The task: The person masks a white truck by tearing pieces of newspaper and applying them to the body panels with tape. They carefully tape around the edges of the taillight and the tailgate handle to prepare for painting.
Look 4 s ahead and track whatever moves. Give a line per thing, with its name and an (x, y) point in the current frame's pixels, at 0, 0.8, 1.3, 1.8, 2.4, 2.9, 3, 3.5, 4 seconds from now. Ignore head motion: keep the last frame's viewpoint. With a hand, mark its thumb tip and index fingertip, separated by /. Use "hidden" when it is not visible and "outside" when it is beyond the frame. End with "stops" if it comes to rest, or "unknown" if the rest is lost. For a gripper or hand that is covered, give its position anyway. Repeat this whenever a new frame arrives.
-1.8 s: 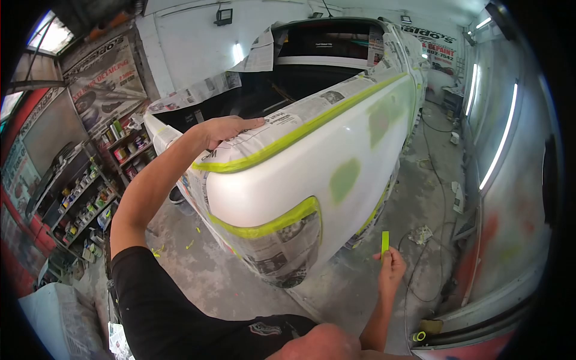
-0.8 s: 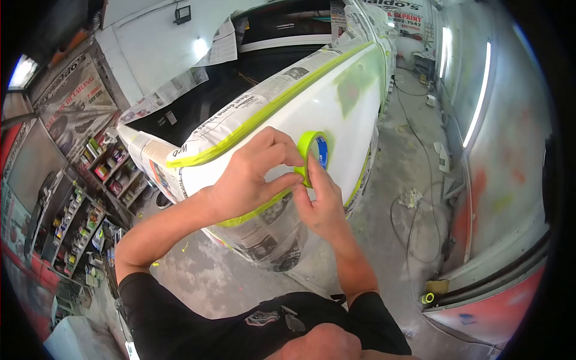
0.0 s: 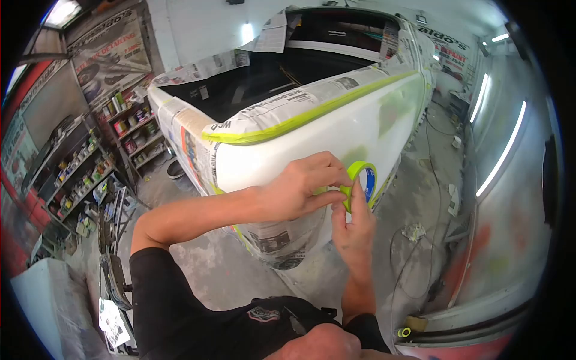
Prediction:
neon yellow-green masking tape roll: (361, 183) (370, 190) (367, 191) (354, 173) (371, 150) (361, 156) (361, 156) (362, 161) (387, 212)
left hand: (339, 197)/(339, 190) (351, 200)/(360, 192) (350, 194)/(357, 189) (325, 107)/(321, 106) (291, 73)/(283, 75) (292, 88)/(294, 76) (296, 80)/(290, 80) (328, 113)/(291, 99) (311, 85)/(286, 71)
right hand: (338, 206)/(356, 176) (346, 211)/(361, 180) (346, 214)/(359, 179) (346, 185)/(351, 181) (383, 146)/(379, 149) (366, 155)/(368, 147) (366, 155)/(368, 148) (360, 157)/(363, 146) (417, 239)/(411, 216)

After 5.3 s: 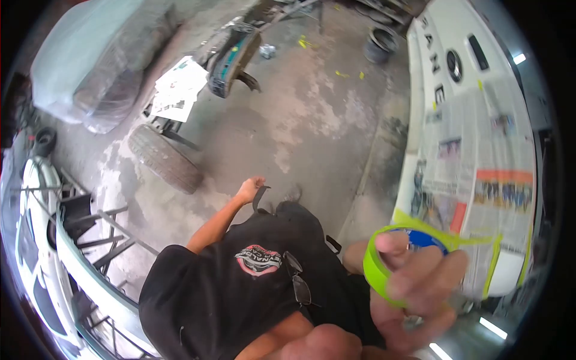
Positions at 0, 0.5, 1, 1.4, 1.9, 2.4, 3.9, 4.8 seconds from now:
neon yellow-green masking tape roll: (405, 261) hidden hidden hidden (329, 45) (431, 53) (478, 15) (477, 20)
newspaper piece with NEWS heading and group photo: (178, 90) (178, 90) (178, 90) (179, 96) (335, 28) (424, 45) (465, 13) (464, 16)
left hand: (265, 187)/(263, 181) (200, 137)/(202, 139) (192, 105)/(202, 113) (181, 84)/(184, 86) (319, 16)/(331, 19) (385, 56)/(384, 60) (465, 15)/(467, 14) (467, 10)/(468, 12)
right hand: outside/(406, 344) (330, 185)/(331, 186) (310, 216)/(311, 225) (301, 153)/(302, 163) (341, 35)/(329, 38) (415, 49)/(417, 50) (469, 20)/(469, 8) (471, 24)/(472, 17)

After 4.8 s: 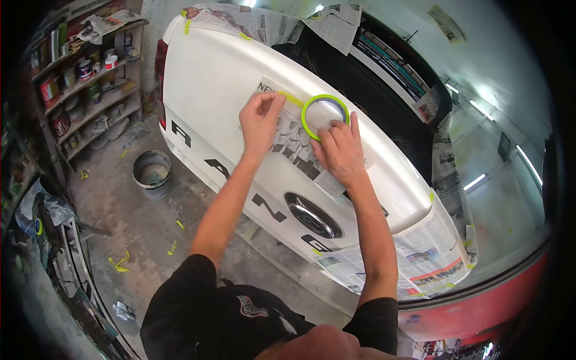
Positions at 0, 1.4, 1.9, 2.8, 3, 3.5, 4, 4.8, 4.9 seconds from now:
neon yellow-green masking tape roll: (325, 117) (331, 111) (367, 144) (409, 180) (409, 184) (406, 197) (381, 315) outside outside
newspaper piece with NEWS heading and group photo: (295, 137) (310, 141) (316, 137) (330, 141) (341, 142) (394, 199) (318, 201) outside outside
left hand: (283, 98)/(282, 98) (293, 112)/(263, 76) (315, 139)/(273, 78) (323, 147)/(289, 88) (359, 203)/(367, 150) (365, 174)/(366, 166) (293, 150)/(297, 146) outside outside
right hand: (315, 141)/(317, 127) (326, 137)/(323, 119) (353, 170)/(347, 150) (390, 190)/(387, 162) (387, 194)/(392, 166) (378, 220)/(382, 218) (385, 321)/(377, 307) outside outside

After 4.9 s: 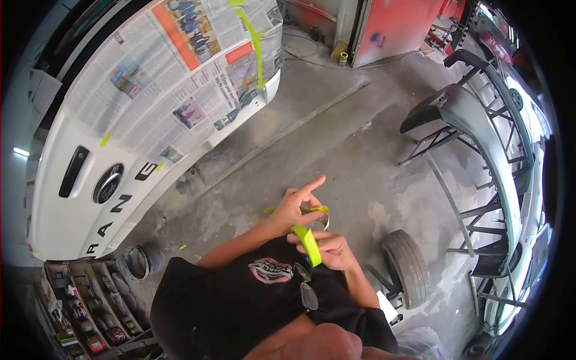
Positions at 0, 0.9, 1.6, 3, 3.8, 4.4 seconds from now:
neon yellow-green masking tape roll: (307, 246) (310, 120) (368, 61) (335, 127) (323, 120) (327, 86)
newspaper piece with NEWS heading and group photo: (319, 219) (325, 112) (359, 67) (318, 126) (302, 93) (283, 73)
left hand: (321, 216)/(325, 177) (326, 105)/(326, 92) (361, 66)/(359, 64) (311, 127)/(309, 126) (290, 100)/(282, 97) (264, 100)/(257, 99)
right hand: (306, 253)/(294, 248) (293, 134)/(267, 120) (364, 63)/(343, 67) (328, 139)/(324, 148) (310, 104)/(301, 103) (301, 64)/(297, 64)

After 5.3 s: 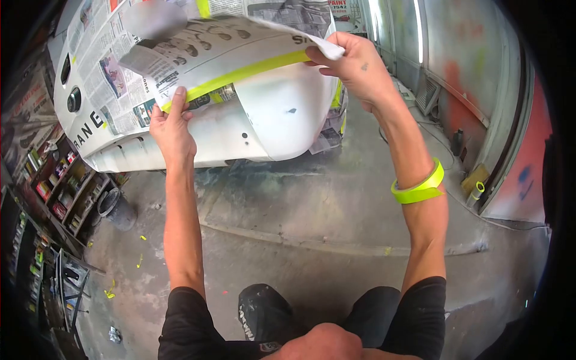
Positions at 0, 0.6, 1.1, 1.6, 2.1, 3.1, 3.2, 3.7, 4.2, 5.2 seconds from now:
neon yellow-green masking tape roll: (419, 184) (419, 171) (415, 166) (412, 166) (409, 164) (392, 153) (390, 151) (384, 197) (388, 201) (382, 196)
left hand: (181, 91)/(174, 90) (170, 84)/(167, 79) (172, 95)/(169, 90) (172, 88)/(167, 88) (174, 85)/(167, 85) (174, 89)/(170, 89) (175, 89)/(170, 90) (174, 90)/(169, 90) (182, 89)/(172, 86) (183, 86)/(172, 81)
right hand: (312, 53)/(317, 58) (319, 50)/(324, 55) (316, 53)/(322, 58) (320, 53)/(324, 59) (312, 50)/(320, 57) (319, 47)/(320, 51) (320, 45)/(321, 49) (321, 82)/(321, 74) (313, 88)/(295, 59) (265, 90)/(245, 70)

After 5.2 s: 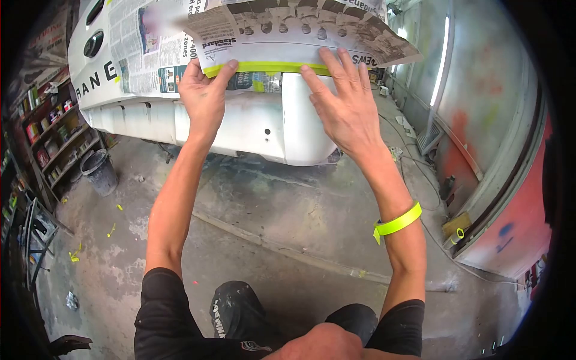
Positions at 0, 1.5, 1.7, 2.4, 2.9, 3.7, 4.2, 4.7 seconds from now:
neon yellow-green masking tape roll: (398, 221) (369, 217) (366, 213) (379, 188) (395, 175) (395, 163) (388, 255) (302, 214)
newspaper piece with NEWS heading and group photo: (284, 38) (315, 38) (354, 61) (334, 27) (305, 29) (316, 24) (298, 26) (298, 26)
left hand: (233, 62)/(222, 53) (372, 71)/(402, 68) (408, 54)/(433, 48) (354, 47)/(382, 34) (268, 49)/outside (292, 54)/outside (331, 264)/(323, 195) (283, 221)/(302, 209)
right hand: (315, 96)/(307, 71) (351, 84)/(371, 73) (351, 81)/(376, 73) (336, 60)/(376, 34) (356, 26)/(394, 10) (355, 14)/(382, 1) (413, 94)/(344, 53) (278, 203)/(264, 197)

